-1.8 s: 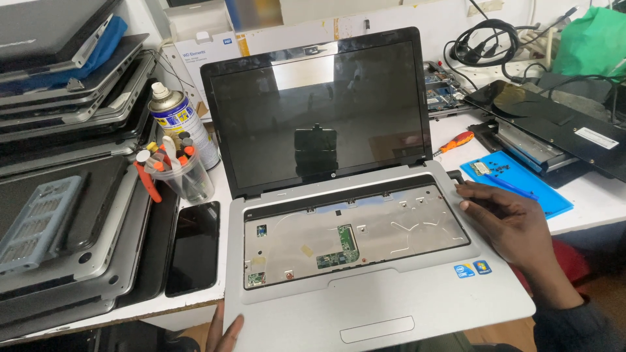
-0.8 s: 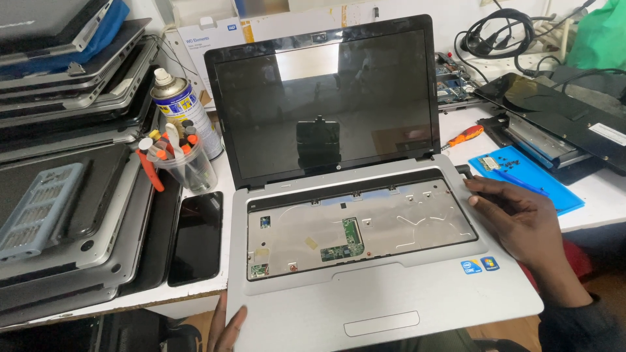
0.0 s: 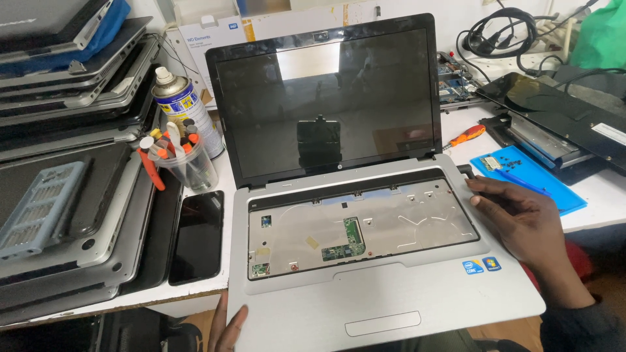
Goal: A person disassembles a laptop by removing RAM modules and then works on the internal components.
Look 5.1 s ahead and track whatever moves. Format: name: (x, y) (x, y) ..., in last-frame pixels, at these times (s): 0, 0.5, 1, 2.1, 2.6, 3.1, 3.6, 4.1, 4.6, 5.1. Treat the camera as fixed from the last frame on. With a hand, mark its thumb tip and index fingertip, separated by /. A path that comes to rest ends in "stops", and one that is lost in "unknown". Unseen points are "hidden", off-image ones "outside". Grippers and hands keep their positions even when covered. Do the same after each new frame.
left hand: (255, 345)/(246, 306) (246, 341)/(246, 305) (249, 341)/(244, 304) (270, 345)/(249, 300) outside/(238, 315) outside/(236, 318) outside/(238, 326) outside/(247, 333) (221, 288)/(217, 278) (248, 257)/(252, 252)
right hand: (474, 201)/(470, 186) (474, 201)/(471, 185) (473, 201)/(470, 186) (470, 200)/(470, 184) outside/(371, 280) (403, 350)/(374, 283) (404, 351)/(373, 286) (392, 318)/(369, 276) (268, 228)/(267, 229) (262, 224)/(265, 225)

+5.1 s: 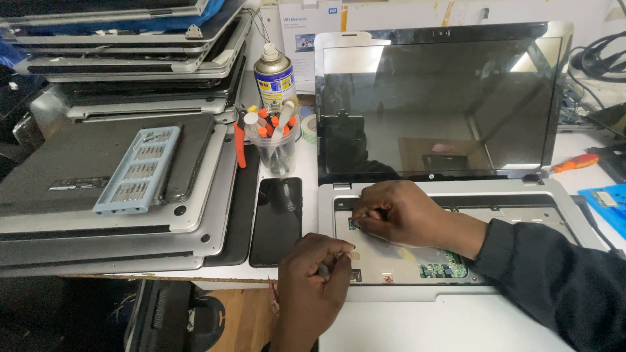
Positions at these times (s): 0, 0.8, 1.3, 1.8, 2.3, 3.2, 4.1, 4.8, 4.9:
left hand: (344, 255)/(351, 252) (337, 256)/(349, 253) (338, 256)/(349, 251) (337, 256)/(350, 252) (337, 256)/(349, 251) (336, 255)/(350, 252) (345, 258)/(353, 252) (375, 182)/(380, 184) (372, 182)/(380, 186)
right hand: (354, 222)/(357, 224) (356, 224)/(357, 227) (355, 222)/(354, 226) (358, 222)/(355, 226) (358, 220)/(363, 228) (354, 222)/(360, 228) (505, 257)/(487, 239) outside/(557, 331) outside/(562, 330)

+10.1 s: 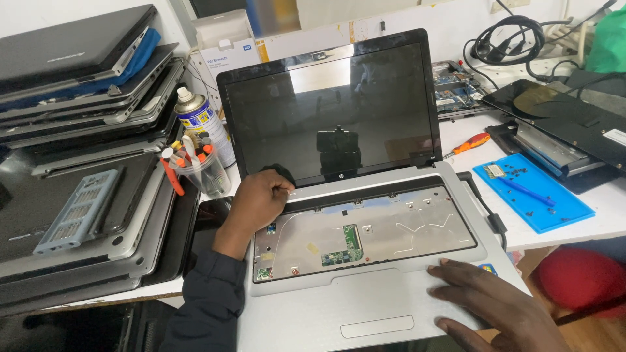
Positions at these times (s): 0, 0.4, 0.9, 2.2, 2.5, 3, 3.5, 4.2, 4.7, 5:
left hand: (280, 190)/(293, 191) (280, 190)/(293, 192) (280, 189)/(293, 192) (279, 189)/(293, 192) (279, 189)/(293, 192) (279, 189)/(294, 192) (274, 201)/(288, 190) (267, 229)/(273, 227) (266, 226)/(271, 227) (259, 225)/(269, 218)

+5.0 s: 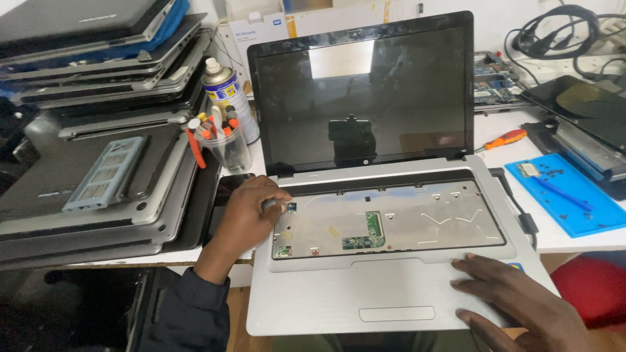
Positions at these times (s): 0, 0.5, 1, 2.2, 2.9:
left hand: (280, 204)/(291, 198) (281, 206)/(289, 205) (287, 205)/(292, 208) (271, 215)/(287, 211) (277, 202)/(288, 193)

